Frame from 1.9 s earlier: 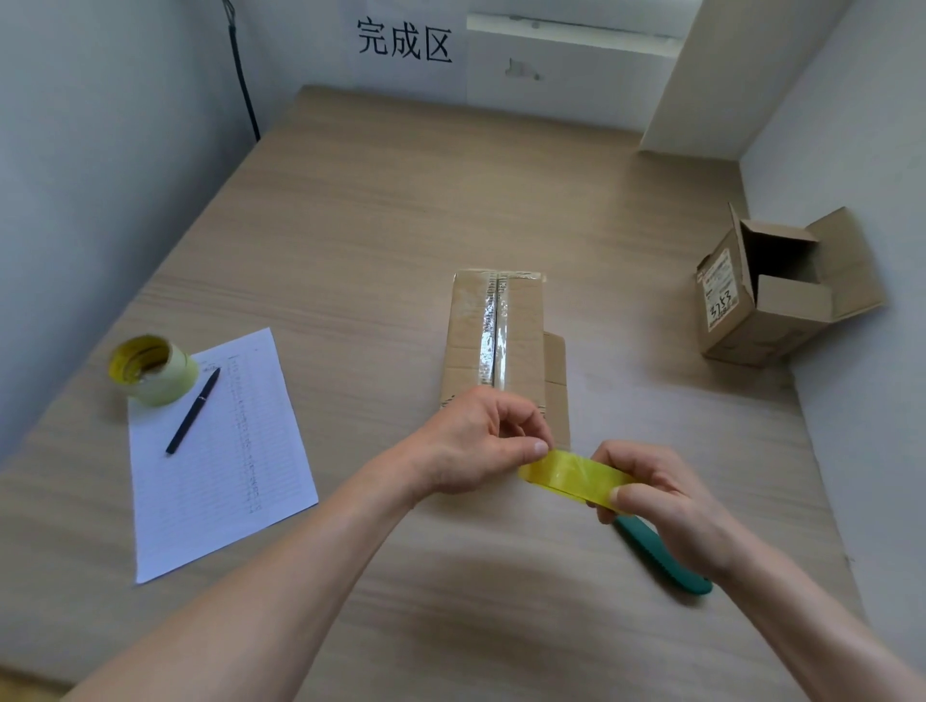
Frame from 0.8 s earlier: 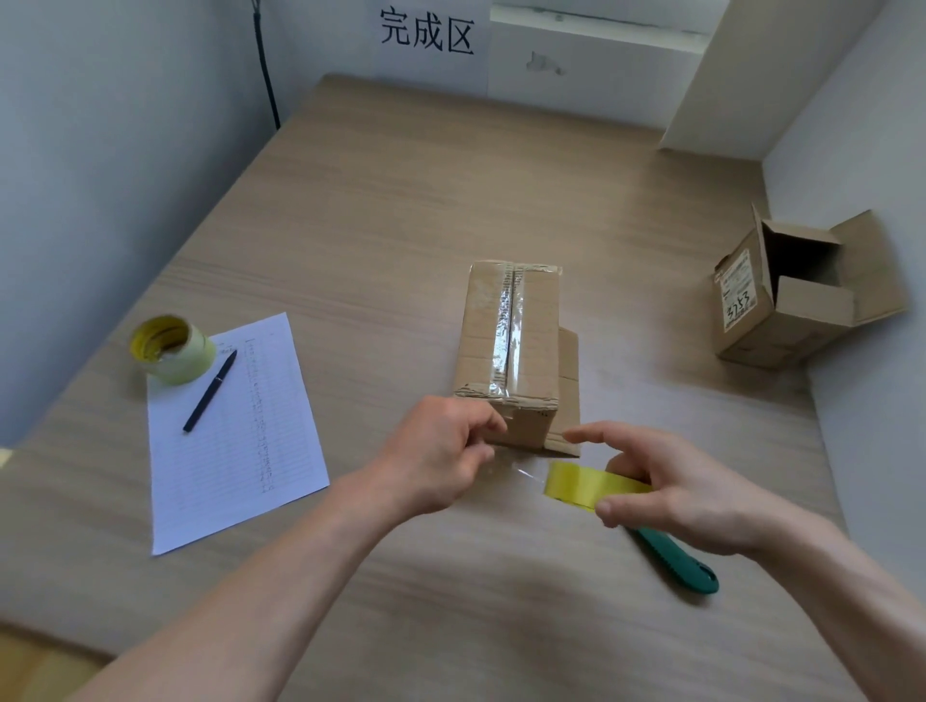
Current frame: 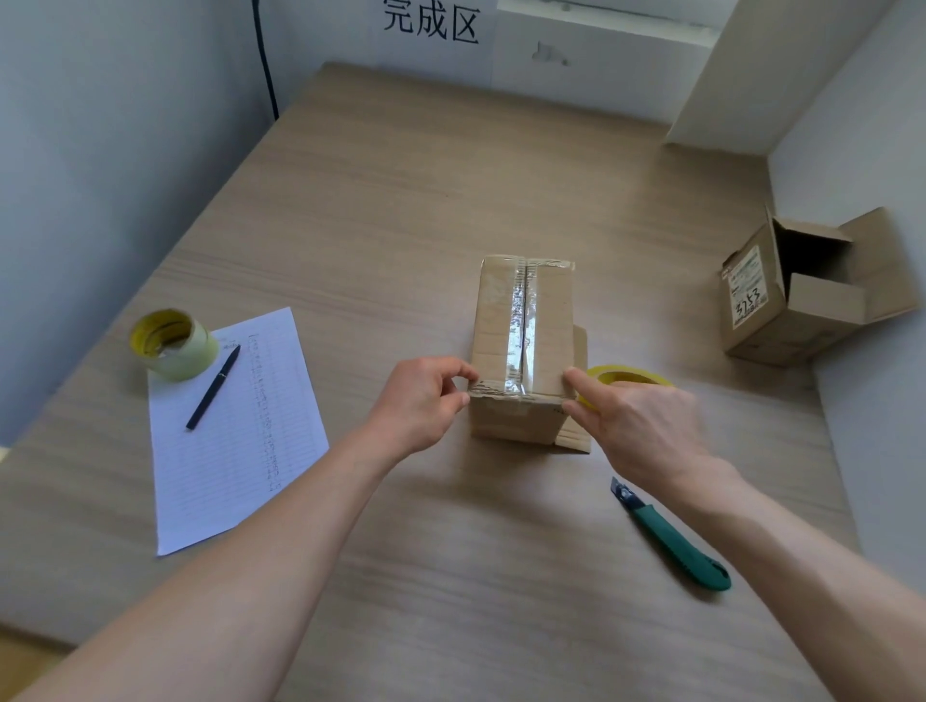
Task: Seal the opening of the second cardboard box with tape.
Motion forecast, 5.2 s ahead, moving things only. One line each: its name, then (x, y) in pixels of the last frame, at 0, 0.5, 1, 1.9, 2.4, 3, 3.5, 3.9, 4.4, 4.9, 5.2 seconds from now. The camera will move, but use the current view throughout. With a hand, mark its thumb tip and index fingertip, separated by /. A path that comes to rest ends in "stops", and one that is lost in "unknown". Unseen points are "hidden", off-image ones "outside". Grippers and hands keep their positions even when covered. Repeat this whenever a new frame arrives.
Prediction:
brown cardboard box: (524, 347) (524, 347) (539, 334) (519, 358) (515, 364) (516, 361) stops
yellow tape roll: (625, 386) (603, 382) (592, 378) (608, 408) (607, 414) (614, 441) (649, 369) (649, 385) (646, 384) stops
green utility knife: (671, 537) (671, 537) (671, 537) (671, 537) (671, 537) (671, 537) (671, 537) (671, 537) (627, 500) (635, 511) (656, 520)
left hand: (464, 393)/(477, 376) (471, 386)/(478, 376) (521, 401)/(524, 356) (541, 417)/(512, 393) (491, 437)/(500, 362) (553, 460)/(567, 393) (605, 422)/(604, 378) (584, 409)/(594, 389) stops
right hand: (565, 401)/(566, 371) (568, 407)/(569, 379) (556, 403)/(556, 373) (559, 444)/(561, 414) (549, 437)/(547, 400) (588, 472)/(579, 442) (596, 396)/(612, 386) (662, 481)/(683, 440) (619, 519)/(611, 488) (636, 532)/(645, 513) (612, 420)/(636, 365)

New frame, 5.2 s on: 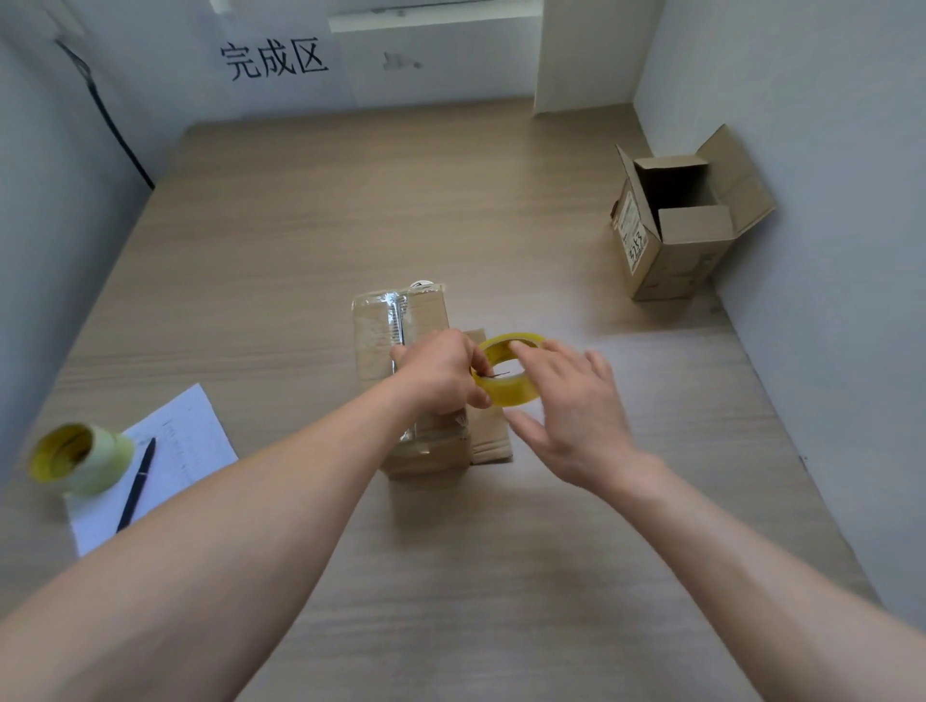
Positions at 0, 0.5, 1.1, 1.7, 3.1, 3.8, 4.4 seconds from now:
brown cardboard box: (408, 373) (399, 380) (397, 375) (387, 381) (403, 386) (384, 382) (386, 392)
yellow tape roll: (511, 369) (500, 395) (529, 395) (541, 414) (592, 426) (611, 431) (611, 431)
green utility knife: (593, 483) (627, 488) stops
left hand: (495, 397)/(489, 375) (486, 441)/(466, 379) (493, 414)/(476, 360) (534, 410)/(529, 379) (434, 451)/(401, 394) (420, 459)/(401, 397) (436, 354)/(406, 296)
right hand: (510, 405)/(519, 345) (501, 397)/(472, 378) (530, 409)/(546, 386) (541, 430)/(569, 401) (576, 444)/(580, 407) (426, 447)/(423, 381) (439, 421)/(447, 367)

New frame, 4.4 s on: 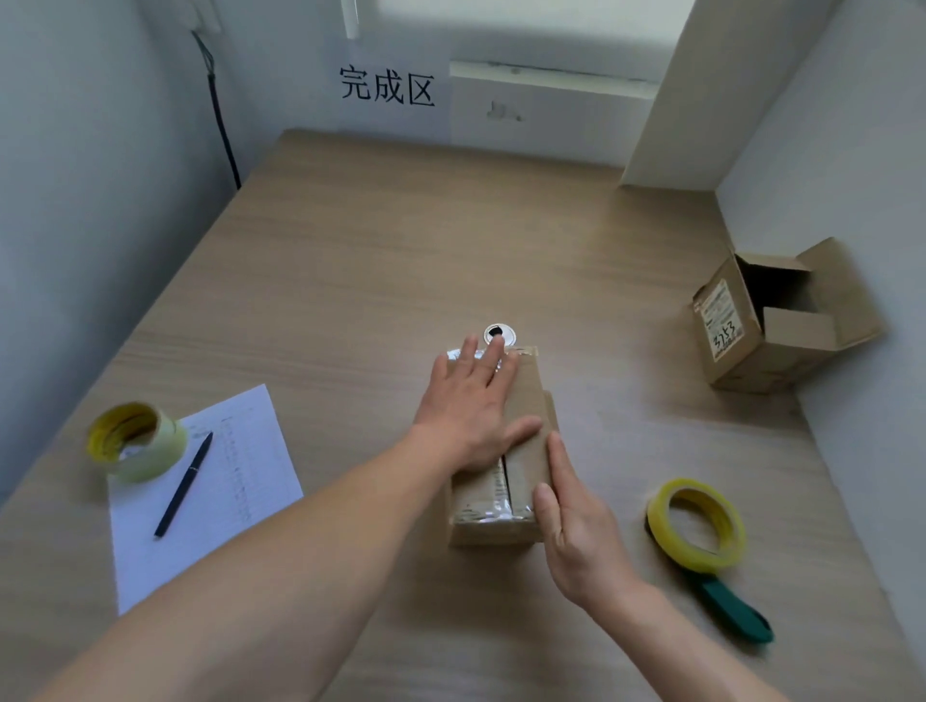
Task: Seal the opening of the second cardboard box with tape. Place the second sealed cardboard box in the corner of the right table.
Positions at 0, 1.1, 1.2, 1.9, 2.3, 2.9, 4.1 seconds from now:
brown cardboard box: (499, 446) (520, 319) (533, 341) (641, 336) (690, 304) (682, 311) (682, 311)
left hand: (539, 411)/(512, 344) (415, 235)/(463, 282) (443, 302)/(467, 340) (601, 317)/(605, 337) (643, 364)/(631, 374) (532, 517)/(521, 510) unknown
right hand: (536, 483)/(551, 428) (654, 282)/(587, 304) (606, 346)/(570, 339) (692, 351)/(674, 360) (758, 319)/(736, 338) (702, 556)/(684, 522) unknown

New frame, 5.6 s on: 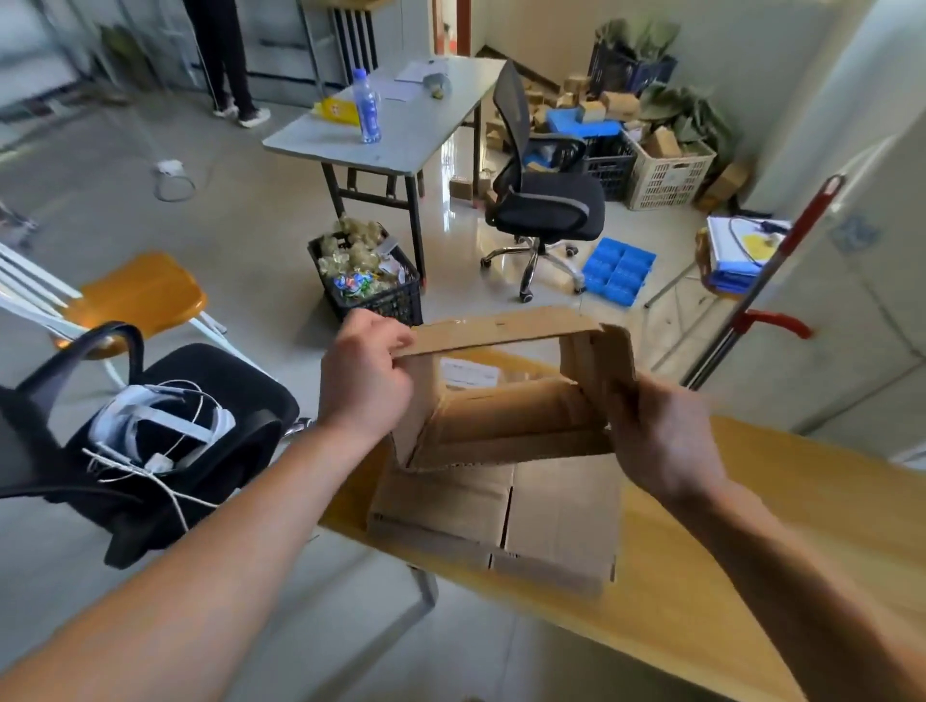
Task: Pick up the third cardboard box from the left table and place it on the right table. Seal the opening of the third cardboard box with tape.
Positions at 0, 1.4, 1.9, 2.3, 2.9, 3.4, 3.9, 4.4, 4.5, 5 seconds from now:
cardboard box with torn label: (509, 391) (558, 425) outside hidden outside outside outside outside stops
left hand: (392, 365)/(410, 337) (505, 392)/(485, 375) outside unknown
right hand: (610, 382)/(608, 408) (626, 411)/(645, 405) outside unknown

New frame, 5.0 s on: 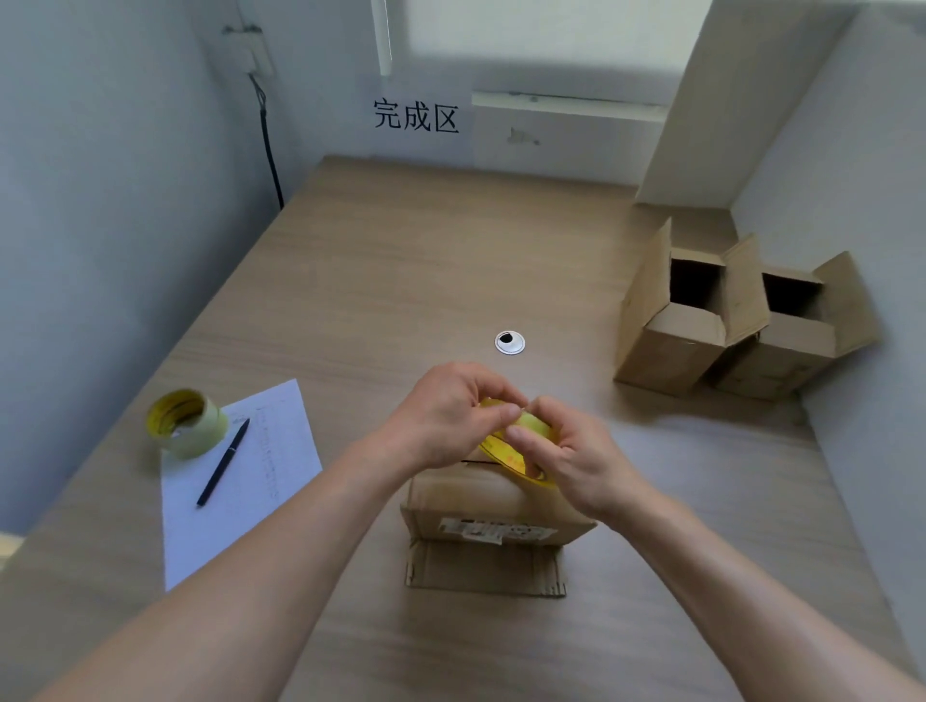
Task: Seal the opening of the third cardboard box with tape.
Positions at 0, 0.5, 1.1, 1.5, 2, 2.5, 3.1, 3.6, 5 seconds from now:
yellow tape roll: (521, 441) (514, 441) (496, 420) (495, 413) (493, 436) (475, 449) (478, 451) (475, 450) (629, 481)
left hand: (513, 405)/(524, 402) (492, 400)/(494, 407) (432, 385)/(442, 393) (416, 388)/(427, 396) (398, 443)/(408, 447) (386, 458)/(395, 464) (396, 434)/(424, 453) (392, 443)/(404, 466) (420, 438)/(431, 414)
right hand: (507, 427)/(516, 436) (483, 439)/(503, 428) (503, 465)/(509, 435) (516, 424)/(525, 407) (506, 436)/(515, 435) (495, 463)/(492, 403) (497, 461)/(496, 417) (495, 461)/(496, 416) (607, 456)/(630, 460)

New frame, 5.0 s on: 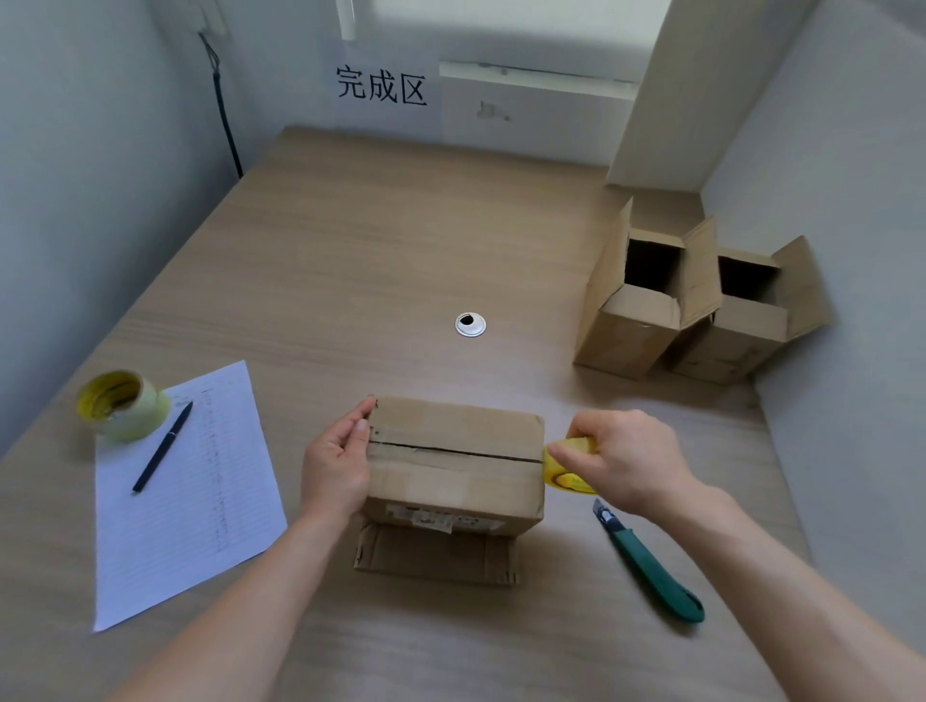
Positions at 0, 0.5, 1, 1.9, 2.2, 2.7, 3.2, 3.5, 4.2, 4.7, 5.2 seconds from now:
yellow tape roll: (573, 465) (575, 485) (538, 515) (477, 500) (475, 524) (472, 518) (471, 517) (482, 521) (472, 548) (522, 552) (575, 530)
green utility knife: (650, 566) (650, 566) hidden hidden hidden (641, 548) (528, 479) (522, 475) (618, 530) (641, 569) hidden
cardboard box with torn label: (451, 481) (448, 477) (421, 444) (450, 392) (457, 393) (463, 382) (463, 382) (463, 382) (463, 382) (463, 382) (466, 373)
left hand: (363, 422)/(375, 398) (383, 409)/(407, 438) (525, 510)/(501, 416) (506, 520)/(473, 473) (483, 491)/(484, 484) (477, 471)/(482, 479) (473, 466)/(477, 481) (468, 471)/(474, 484) (479, 488)/(482, 499) (525, 492)/(537, 486) (484, 437)/(487, 404)
right hand: (551, 439)/(575, 443) (543, 452)/(543, 411) (521, 460)/(521, 425) (478, 429)/(514, 420) (476, 424)/(514, 417) (657, 585)/(657, 556) (543, 497)/(526, 463) (538, 494)/(519, 462) (626, 558)/(622, 519) (515, 502)/(511, 495) (576, 489)/(565, 487)

